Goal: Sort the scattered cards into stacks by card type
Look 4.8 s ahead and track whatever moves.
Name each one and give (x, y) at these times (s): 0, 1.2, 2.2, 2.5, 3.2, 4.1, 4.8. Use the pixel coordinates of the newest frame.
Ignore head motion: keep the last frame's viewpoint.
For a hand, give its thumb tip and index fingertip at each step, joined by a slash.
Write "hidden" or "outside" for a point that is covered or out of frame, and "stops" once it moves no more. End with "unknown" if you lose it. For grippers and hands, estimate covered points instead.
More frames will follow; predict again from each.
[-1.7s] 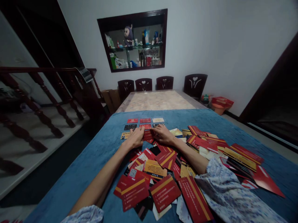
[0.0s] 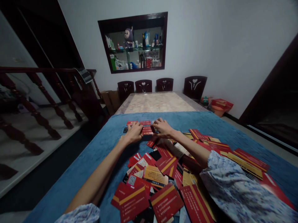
red card: (147, 131) (145, 122) stops
left hand: (140, 135)/(144, 130) (140, 126)/(142, 125) (139, 126)/(142, 126) unknown
right hand: (153, 135)/(151, 128) (150, 126)/(149, 124) (150, 125)/(148, 124) (150, 125)/(148, 124) (151, 125)/(149, 124) (163, 135)/(164, 134) (159, 147)/(160, 138)

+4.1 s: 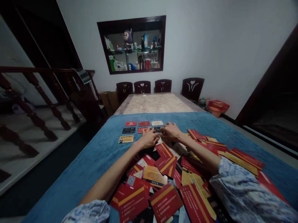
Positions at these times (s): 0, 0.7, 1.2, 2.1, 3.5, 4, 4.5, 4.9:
gold card: hidden (159, 139) (159, 139) (163, 137) (163, 133) stops
left hand: (159, 138)/(161, 136) (154, 151)/(155, 148) (154, 142)/(154, 145) (159, 142)/(161, 146) (161, 137)/(163, 138) (157, 137)/(160, 135) unknown
right hand: (162, 135)/(162, 134) (158, 147)/(159, 139) (164, 138)/(164, 137) (168, 138)/(167, 138) (169, 136)/(163, 133) (167, 132)/(165, 131) stops

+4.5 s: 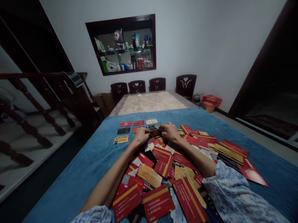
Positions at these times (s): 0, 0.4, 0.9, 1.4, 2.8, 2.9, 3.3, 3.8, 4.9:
gold card: (155, 133) (155, 133) (155, 129) (157, 130) (153, 130) (153, 130) (157, 128) (161, 123) (164, 120)
right hand: (162, 129)/(159, 130) (161, 130)/(159, 129) (160, 127)/(159, 127) (158, 129)/(155, 128) (160, 134)/(155, 127) (160, 134)/(155, 126) (164, 131)/(160, 124) (167, 127)/(164, 121) (169, 122)/(166, 120)

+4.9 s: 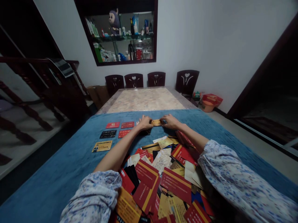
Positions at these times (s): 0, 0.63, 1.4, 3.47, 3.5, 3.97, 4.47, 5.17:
black card with gold lettering: hidden hidden hidden (167, 141) (167, 141) (168, 138) (168, 135) (164, 133)
left hand: (152, 127)/(152, 124) (152, 126)/(151, 125) (150, 134)/(153, 131) (162, 145)/(160, 150) (162, 145)/(160, 149) (161, 139)/(163, 142) (161, 137)/(164, 140) (159, 134)/(163, 130)
right hand: (162, 125)/(160, 122) (161, 125)/(160, 123) (162, 126)/(159, 123) (172, 145)/(170, 143) (172, 144)/(170, 143) (175, 137)/(171, 138) (171, 133)/(168, 133) (171, 135)/(169, 133)

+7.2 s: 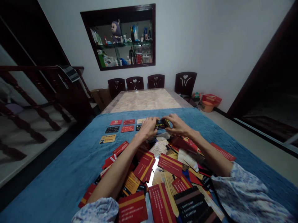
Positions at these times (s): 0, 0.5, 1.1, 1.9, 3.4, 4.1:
black card with gold lettering: (162, 124) (152, 123) (144, 125) stops
left hand: (156, 130)/(157, 122) (146, 128)/(149, 122) (139, 129)/(141, 126) (135, 130)/(139, 129) unknown
right hand: (165, 128)/(161, 119) (157, 128)/(155, 120) (149, 129)/(148, 124) (148, 130)/(147, 127) (151, 134)/(150, 131) (149, 141)/(152, 137)

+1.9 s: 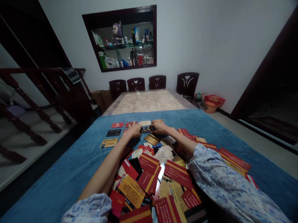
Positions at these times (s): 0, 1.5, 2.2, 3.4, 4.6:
gold card with dark stripe: (152, 140) (152, 140) (153, 141) (153, 135) (154, 130)
right hand: (152, 133)/(150, 129) (155, 138)/(154, 135) (153, 146)/(155, 141) (160, 135)/(157, 134) (160, 130)/(158, 131)

